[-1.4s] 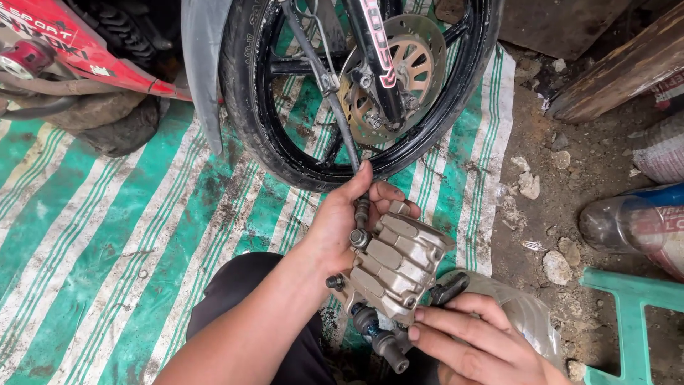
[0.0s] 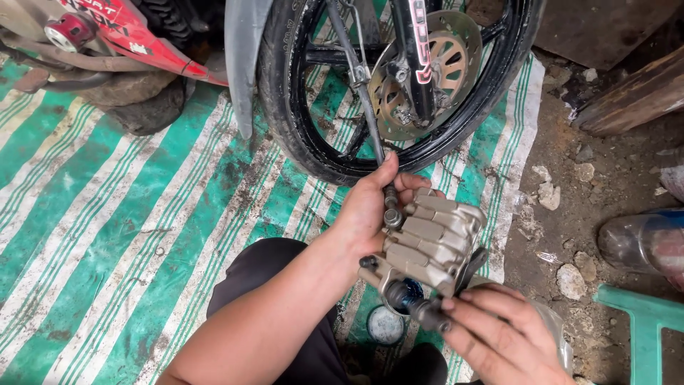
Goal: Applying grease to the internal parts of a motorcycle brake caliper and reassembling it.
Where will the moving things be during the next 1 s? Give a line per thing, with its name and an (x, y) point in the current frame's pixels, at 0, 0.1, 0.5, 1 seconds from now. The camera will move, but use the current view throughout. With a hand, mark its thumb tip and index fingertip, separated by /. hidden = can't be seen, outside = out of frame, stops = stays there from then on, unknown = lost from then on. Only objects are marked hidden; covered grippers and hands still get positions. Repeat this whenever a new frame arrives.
silver brake caliper with black bracket: (425, 248) (433, 233) (462, 191) (472, 190)
left hand: (387, 154)/(418, 185) (380, 155)/(414, 179) (426, 165)/(431, 168) (451, 182)/(429, 165)
right hand: (438, 332)/(439, 321) (448, 304)/(451, 295) (479, 235)/(504, 217) (478, 231)/(527, 214)

